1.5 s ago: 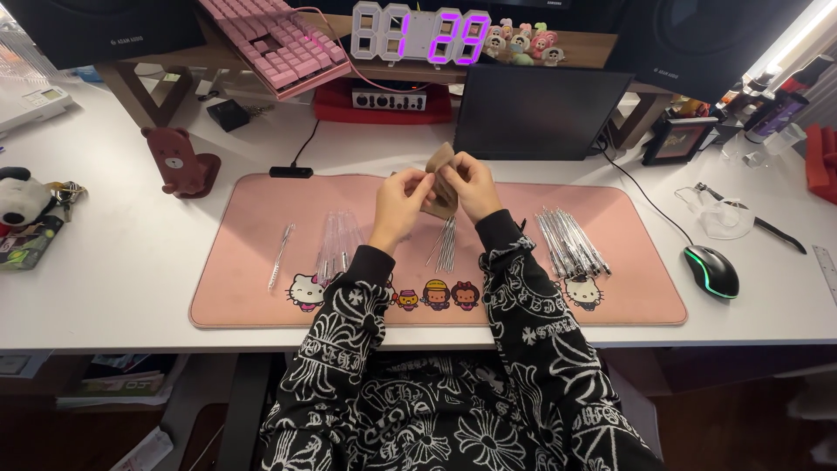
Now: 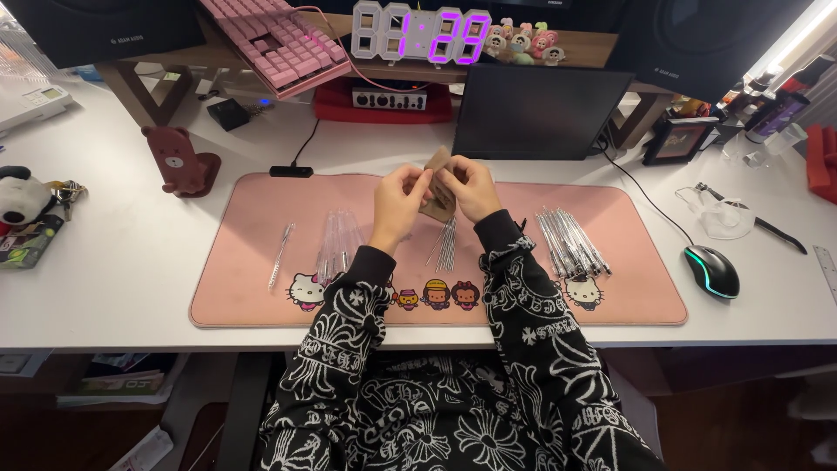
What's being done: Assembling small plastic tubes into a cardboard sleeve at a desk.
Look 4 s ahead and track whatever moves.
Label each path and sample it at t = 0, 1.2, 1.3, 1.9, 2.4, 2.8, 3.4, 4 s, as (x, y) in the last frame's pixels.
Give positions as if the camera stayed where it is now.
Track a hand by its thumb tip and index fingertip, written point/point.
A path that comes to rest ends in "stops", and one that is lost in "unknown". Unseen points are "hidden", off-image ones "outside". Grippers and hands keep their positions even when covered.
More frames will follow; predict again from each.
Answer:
left hand: (432, 172)/(433, 181) (425, 168)/(426, 170) (426, 168)/(426, 170) (415, 163)/(415, 158) (436, 178)/(434, 173) (431, 172)/(437, 186) stops

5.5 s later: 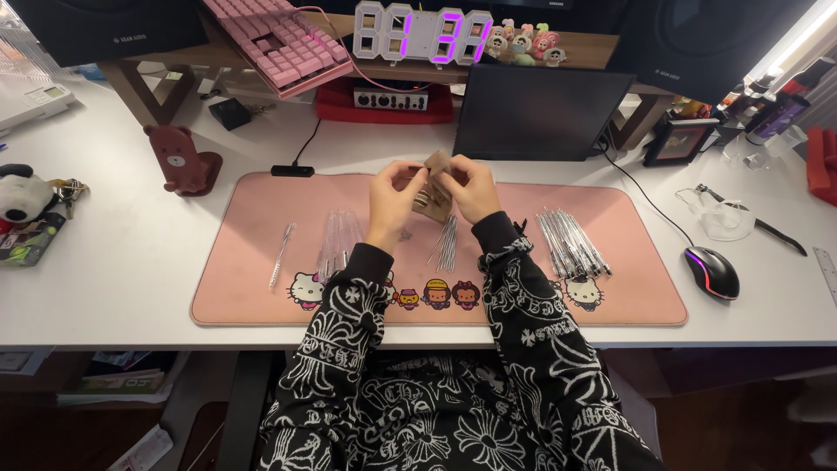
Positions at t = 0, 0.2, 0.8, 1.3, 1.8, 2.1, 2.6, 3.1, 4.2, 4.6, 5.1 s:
left hand: (427, 169)/(423, 164) (422, 164)/(419, 162) (435, 173)/(431, 170) (436, 178)/(430, 176) (441, 177)/(432, 177) stops

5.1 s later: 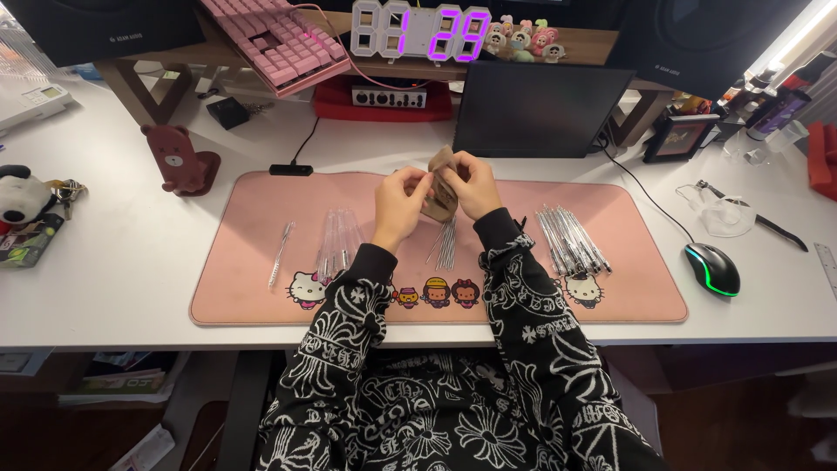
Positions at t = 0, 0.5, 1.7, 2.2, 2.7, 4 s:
small black pen plunger: hidden hidden (422, 156) (424, 155) (439, 161) (439, 155)
left hand: (432, 176)/(433, 180) (431, 174)/(433, 179) (413, 164)/(417, 167) (415, 164)/(419, 165) (423, 167)/(429, 167) (288, 236)/(271, 247)
right hand: (440, 169)/(441, 172) (449, 160)/(440, 170) (476, 143)/(475, 143) (426, 172)/(422, 156) (441, 156)/(433, 153) (453, 159)/(454, 148)

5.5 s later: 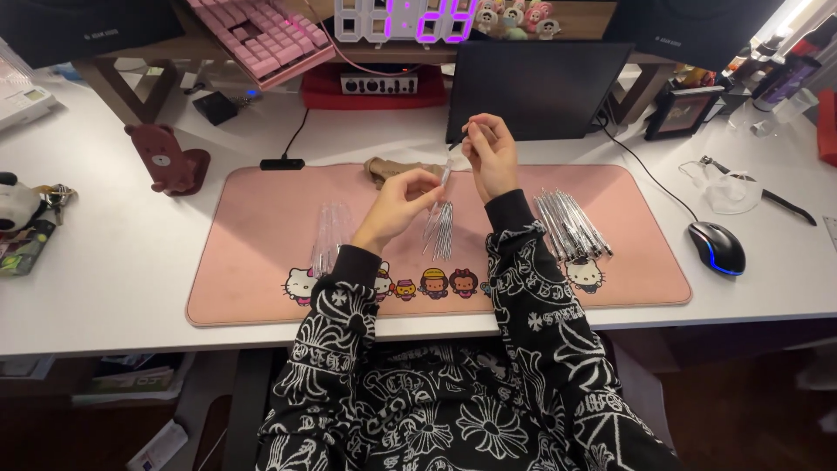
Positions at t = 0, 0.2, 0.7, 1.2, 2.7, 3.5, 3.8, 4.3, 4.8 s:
small black pen plunger: (460, 140) (458, 145) (458, 146) (457, 148) (432, 150) (437, 140) stops
clear plastic pen barrel: (439, 190) (438, 190) (439, 188) (439, 189) (424, 192) (425, 181) stops
left hand: (446, 191)/(445, 182) (444, 190)/(443, 182) (444, 189)/(443, 182) (443, 191)/(443, 182) (432, 177)/(432, 168) stops
right hand: (471, 126)/(472, 120) (470, 125)/(470, 119) (467, 127)/(466, 120) (464, 128)/(464, 123) (434, 149)/(432, 135) (430, 152)/(436, 125) (430, 151)/(438, 127) (428, 155)/(433, 120) (429, 154)/(436, 119)

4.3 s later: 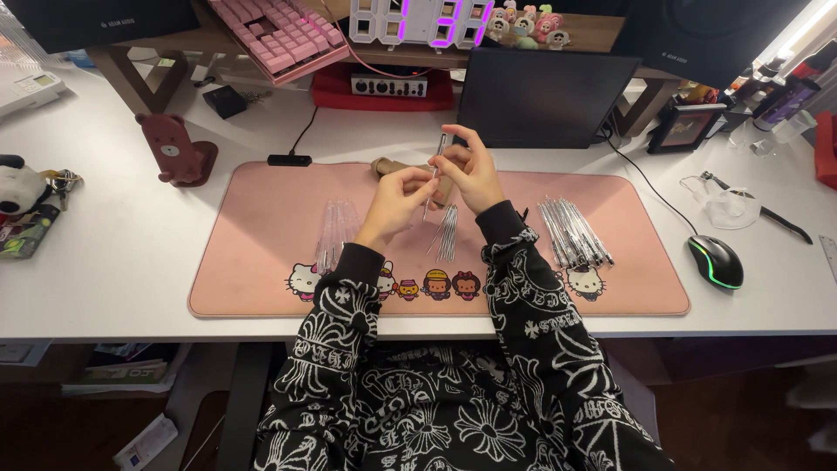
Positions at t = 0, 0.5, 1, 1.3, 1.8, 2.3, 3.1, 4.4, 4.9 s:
small black pen plunger: (442, 141) (444, 139) (467, 135) (467, 138) (460, 146) (454, 151) (416, 213) (399, 132) (434, 142)
clear plastic pen barrel: (433, 182) (434, 179) (443, 161) (441, 160) (420, 154) (410, 159) (421, 171) (415, 171) (426, 185)
left hand: (441, 183)/(440, 176) (442, 182)/(440, 177) (411, 154)/(438, 160) (402, 154)/(437, 158) (420, 164)/(421, 143) (420, 161)/(418, 147) (420, 163)/(434, 169) (409, 154)/(420, 150) (429, 170)/(441, 170)
right hand: (436, 158)/(443, 123) (437, 157)/(446, 123) (461, 144)/(474, 123) (461, 143)/(473, 130) (445, 150)/(455, 132) (435, 155)/(444, 140) (449, 149)/(429, 145) (436, 155)/(426, 148) (435, 158)/(436, 128)

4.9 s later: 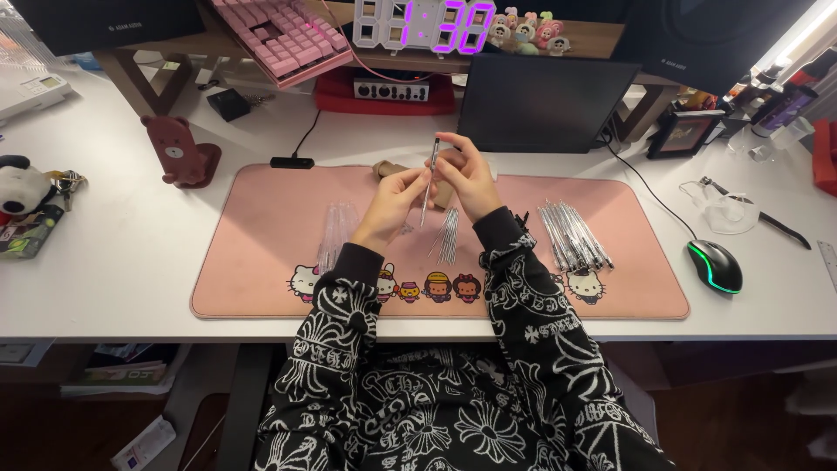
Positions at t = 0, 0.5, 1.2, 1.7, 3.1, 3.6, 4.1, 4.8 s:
small black pen plunger: (435, 145) (436, 149) (467, 139) (438, 159) (376, 150) (383, 141) (401, 149) (437, 167)
clear plastic pen barrel: (428, 187) (429, 191) (434, 166) (403, 151) (421, 157) (409, 170) (414, 185) (415, 200)
left hand: (430, 173)/(442, 173) (433, 173)/(444, 172) (419, 159)/(436, 166) (406, 156)/(408, 146) (400, 153)/(404, 146) (394, 153)/(371, 129) (406, 159)/(397, 135) (433, 177)/(437, 166)
right hand: (437, 161)/(438, 131) (435, 163)/(439, 138) (455, 148)/(465, 128) (438, 159)/(438, 155) (436, 163)/(434, 154) (423, 180)/(425, 155) (428, 171)/(431, 148) (442, 156)/(431, 159)

